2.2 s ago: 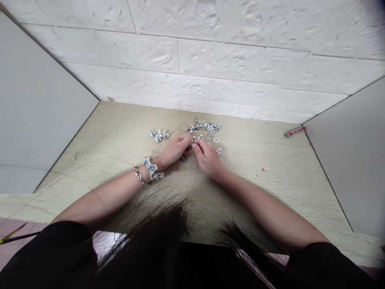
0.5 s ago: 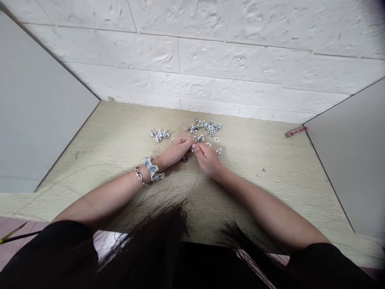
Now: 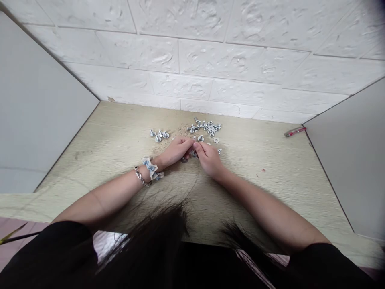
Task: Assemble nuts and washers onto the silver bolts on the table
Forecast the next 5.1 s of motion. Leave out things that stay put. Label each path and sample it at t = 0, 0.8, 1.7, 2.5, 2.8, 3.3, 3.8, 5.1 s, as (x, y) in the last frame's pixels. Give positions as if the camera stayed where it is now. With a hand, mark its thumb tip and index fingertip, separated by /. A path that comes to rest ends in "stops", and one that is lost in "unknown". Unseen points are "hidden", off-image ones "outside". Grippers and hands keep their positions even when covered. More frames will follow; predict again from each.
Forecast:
left hand: (195, 141)/(190, 153) (197, 142)/(194, 154) (202, 147)/(200, 158) (202, 154)/(203, 150) (200, 145)/(197, 149) (203, 156)/(204, 141) (191, 133)/(186, 124) (200, 147)/(201, 146)
right hand: (194, 142)/(195, 154) (189, 223)/(174, 202) (206, 170)/(192, 166) (206, 147)/(197, 142) (200, 148)/(194, 142) (192, 155)/(189, 147) (201, 152)/(201, 161) (200, 149)/(197, 150)

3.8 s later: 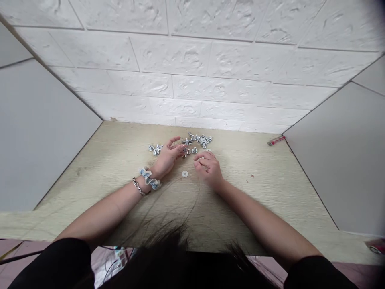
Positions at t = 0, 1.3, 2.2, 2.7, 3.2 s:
silver bolt with washer and nut: hidden (192, 156) (167, 140) (156, 133) (157, 140)
left hand: (186, 146)/(182, 138) (194, 158)/(196, 157) (172, 141)/(171, 139) (157, 135)/(156, 135) (157, 140)/(157, 141)
right hand: (195, 162)/(196, 170) (195, 159)/(193, 161) (193, 162)/(189, 161) (191, 165)/(186, 165) (190, 166)/(186, 166)

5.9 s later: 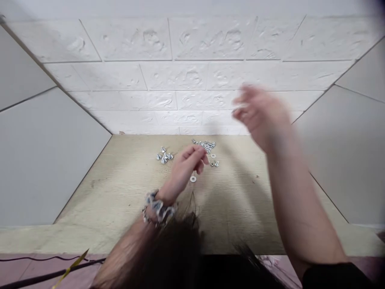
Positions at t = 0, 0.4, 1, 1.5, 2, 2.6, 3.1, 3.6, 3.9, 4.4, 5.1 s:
flat silver washer: (207, 161) (207, 161) hidden hidden (205, 161) (204, 152) (198, 153) (199, 154) (198, 154) (196, 155) (200, 157)
left hand: (206, 151)/(207, 158) (191, 150)/(192, 149) (199, 154)/(201, 153) (193, 151)/(193, 151) (201, 155)/(200, 155) (202, 156)/(202, 158) (200, 157)/(202, 159) (200, 156)/(201, 156) (200, 155)/(200, 155) (202, 156)/(200, 156) (203, 162)/(204, 162)
right hand: (226, 118)/(220, 113) (205, 144)/(203, 147) (201, 152)/(197, 150) (207, 161)/(208, 164) (205, 162)/(207, 162) (206, 151)/(202, 152) (200, 156)/(194, 152) (201, 155)/(196, 152) (201, 156)/(196, 153) (213, 150)/(207, 148) (208, 156)/(206, 155)

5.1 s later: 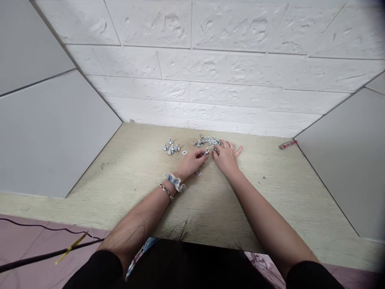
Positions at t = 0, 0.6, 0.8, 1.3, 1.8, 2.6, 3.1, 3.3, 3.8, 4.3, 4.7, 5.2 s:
small silver lock washer: (215, 148) (209, 151) stops
right hand: (215, 151)/(213, 151) (211, 151)/(208, 149) (211, 153)/(207, 151) (210, 153)/(206, 152) (209, 153)/(205, 150) (209, 154)/(207, 151) (210, 154)/(205, 150) (209, 153)/(206, 151) (207, 154)/(213, 157) (206, 156)/(205, 150) (206, 155)/(202, 150) (213, 154)/(208, 154)

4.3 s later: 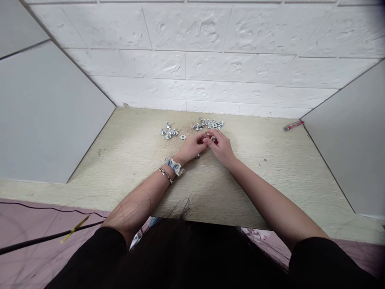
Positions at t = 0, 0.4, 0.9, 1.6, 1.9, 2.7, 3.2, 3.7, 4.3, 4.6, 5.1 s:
silver hex nut: hidden hidden hidden hidden (214, 146) (210, 139) stops
right hand: (204, 139)/(204, 133) (204, 138)/(201, 133) (212, 137)/(207, 138) (216, 148)/(215, 150) (214, 148)/(211, 148) (210, 140)/(209, 138) (209, 140)/(204, 137) (208, 140)/(204, 139) (208, 140)/(214, 151) (210, 140)/(208, 135) (208, 139)/(209, 142)

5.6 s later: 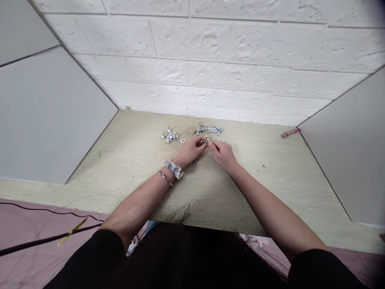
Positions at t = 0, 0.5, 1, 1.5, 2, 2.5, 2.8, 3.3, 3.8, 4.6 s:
right hand: (209, 143)/(213, 151) (209, 144)/(206, 142) (210, 143)/(211, 144) (208, 144)/(208, 146) (208, 146)/(207, 139) (209, 143)/(210, 147) (209, 145)/(207, 140) (207, 145)/(209, 148) (209, 144)/(209, 143) (208, 146)/(205, 142)

